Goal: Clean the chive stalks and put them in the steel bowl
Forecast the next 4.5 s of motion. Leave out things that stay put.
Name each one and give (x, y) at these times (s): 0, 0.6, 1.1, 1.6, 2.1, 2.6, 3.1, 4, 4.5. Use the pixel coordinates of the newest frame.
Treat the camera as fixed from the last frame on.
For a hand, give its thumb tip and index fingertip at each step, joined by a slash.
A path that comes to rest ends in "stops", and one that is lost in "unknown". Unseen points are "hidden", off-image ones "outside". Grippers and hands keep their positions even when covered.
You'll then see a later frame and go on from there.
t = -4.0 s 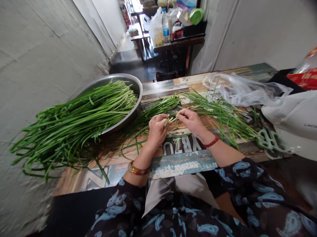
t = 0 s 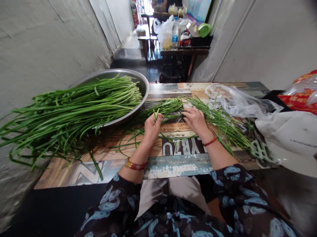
small bunch of trimmed chives: (156, 118) (159, 120) (150, 117) (161, 122) (160, 121) (166, 124) (166, 125) (168, 126) (169, 124)
single chive stalk: (173, 117) (173, 116) (172, 110) (176, 118) (175, 118) (177, 118) (178, 120) (179, 120) (175, 122)
left hand: (161, 114)/(163, 119) (168, 120)/(170, 117) (159, 115)/(159, 111) (170, 121)/(169, 125) (170, 122)/(168, 126) (175, 126)/(168, 132) (175, 126)/(170, 132) (172, 127)/(166, 132) (172, 126)/(166, 131)
right hand: (186, 117)/(183, 113) (181, 117)/(180, 118) (191, 110)/(189, 113) (189, 112)/(186, 113) (180, 118)/(181, 113) (178, 118)/(183, 105) (177, 121)/(188, 99) (205, 107)/(200, 104) (179, 119)/(179, 121)

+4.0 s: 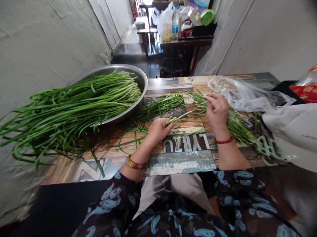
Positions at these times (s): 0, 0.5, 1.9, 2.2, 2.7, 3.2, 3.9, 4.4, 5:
small bunch of trimmed chives: (167, 122) (169, 120) (171, 125) (173, 127) (177, 129) (178, 130) (175, 131) (177, 133) (174, 130)
loose pile of untrimmed chives: (163, 105) (163, 105) (163, 105) (163, 105) (158, 112) (162, 115) (152, 116) (162, 111) (168, 103)
left hand: (172, 124)/(166, 129) (172, 122)/(166, 128) (176, 125)/(176, 126) (176, 128)/(175, 130) (177, 130)/(177, 130) (176, 131)/(175, 132) (183, 132)/(178, 132) (184, 134)/(180, 132) (170, 131)/(173, 130)
right hand: (207, 102)/(201, 98) (179, 116)/(179, 117) (179, 119)/(180, 122) (188, 109)/(187, 114) (174, 118)/(167, 109) (195, 136)/(187, 132) (162, 121)/(153, 102) (170, 111)/(168, 108) (167, 94)/(167, 91)

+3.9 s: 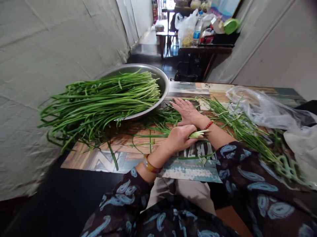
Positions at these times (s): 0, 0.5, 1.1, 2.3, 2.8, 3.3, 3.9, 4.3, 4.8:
small bunch of trimmed chives: (192, 135) (193, 137) (187, 133) (186, 129) (184, 124) (183, 123) stops
loose pile of untrimmed chives: (167, 117) (177, 113) (187, 104) stops
single chive stalk: hidden hidden hidden hidden hidden (202, 112) (197, 124) (199, 117) (199, 114)
left hand: (202, 137)/(194, 136) (201, 139)/(196, 137) (184, 134)/(186, 133) (185, 130)/(186, 128) (187, 125)/(185, 126) (186, 124)/(184, 128) (187, 124)/(186, 124) (184, 124)/(184, 125) (185, 122)/(183, 126)
right hand: (175, 122)/(169, 103) (185, 114)/(183, 111) (184, 97)/(183, 93) (213, 108)/(209, 102) (209, 119)/(208, 120) (215, 115)/(211, 116) (210, 128)/(208, 129) (210, 118)/(208, 116) (215, 113)/(210, 115)

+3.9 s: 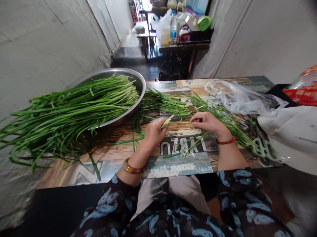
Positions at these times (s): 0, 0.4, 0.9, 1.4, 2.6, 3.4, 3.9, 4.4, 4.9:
small bunch of trimmed chives: (165, 123) (165, 123) (164, 122) (158, 120) hidden (163, 122) (157, 117) (152, 116) (156, 118)
single chive stalk: (178, 122) (181, 115) (179, 112) (174, 116) (174, 108) (172, 122) hidden hidden hidden
single chive stalk: hidden hidden hidden hidden hidden hidden (179, 112) (177, 108) (172, 114)
left hand: (168, 123)/(168, 123) (166, 124)/(167, 125) (166, 122)/(166, 126) (162, 118)/(164, 121) unknown
right hand: (190, 125)/(190, 125) (191, 114)/(188, 113) (192, 109)/(190, 112) (187, 115)/(186, 115) (196, 106)/(194, 108) (178, 119)/(182, 127) (189, 113)/(187, 113) (194, 105)/(192, 111) (186, 113)/(187, 120)

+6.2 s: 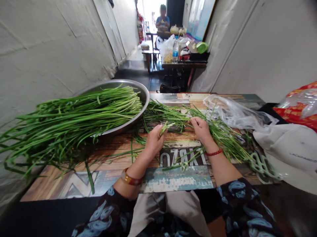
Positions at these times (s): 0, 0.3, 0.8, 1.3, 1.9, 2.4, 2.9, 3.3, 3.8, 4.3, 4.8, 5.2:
small bunch of trimmed chives: (163, 130) (162, 130) (164, 132) (164, 131) (157, 127) (148, 124) (150, 122) (152, 122) (153, 124) (167, 133) (166, 133) (135, 127)
single chive stalk: (181, 120) (175, 126) (175, 129) (175, 128) (173, 123) hidden hidden hidden hidden hidden hidden hidden
single chive stalk: hidden hidden hidden hidden hidden hidden (180, 122) (187, 121) (179, 128) (176, 132) (176, 130) hidden
left hand: (166, 130)/(164, 137) (168, 131)/(168, 129) (169, 133)/(164, 139) (169, 133)/(162, 139) (163, 126)/(164, 129) (152, 120)/(154, 123) (154, 120)/(156, 124) (156, 121)/(158, 125) (160, 123)/(162, 126) (177, 137)/(169, 142) (175, 134)/(170, 139) (135, 114)/(141, 128)
right hand: (191, 119)/(188, 124) (183, 125)/(183, 131) (183, 127)/(181, 127) (185, 124)/(182, 124) (190, 120)/(190, 124) (187, 129)/(184, 130) (187, 126)/(187, 126) (204, 115)/(201, 121) (192, 119)/(191, 125) (183, 124)/(183, 130) (187, 121)/(185, 127) (178, 136)/(179, 138)

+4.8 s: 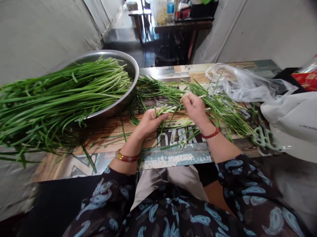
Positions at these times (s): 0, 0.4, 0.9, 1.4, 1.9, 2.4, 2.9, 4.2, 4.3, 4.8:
small bunch of trimmed chives: (159, 112) (119, 107) (140, 105) (133, 112) (155, 118) (155, 115) (140, 104) (164, 118) (164, 118) (156, 112)
single chive stalk: hidden hidden hidden hidden hidden (175, 103) (166, 121) (170, 113) (170, 113) (168, 108)
left hand: (169, 113)/(164, 119) (114, 91)/(128, 108) (149, 103)/(147, 112) (134, 106)/(131, 100) (158, 119)/(160, 115) (156, 114)/(156, 114) (144, 103)/(144, 108) (166, 119)/(170, 114) (167, 119)/(169, 117) (165, 113)/(158, 119)
right hand: (183, 97)/(181, 105) (174, 115)/(176, 117) (181, 109)/(180, 110) (174, 115)/(174, 117) (176, 109)/(174, 99) (186, 100)/(183, 101) (176, 121)/(176, 124) (173, 112)/(172, 114) (173, 114)/(171, 116) (186, 98)/(185, 103)

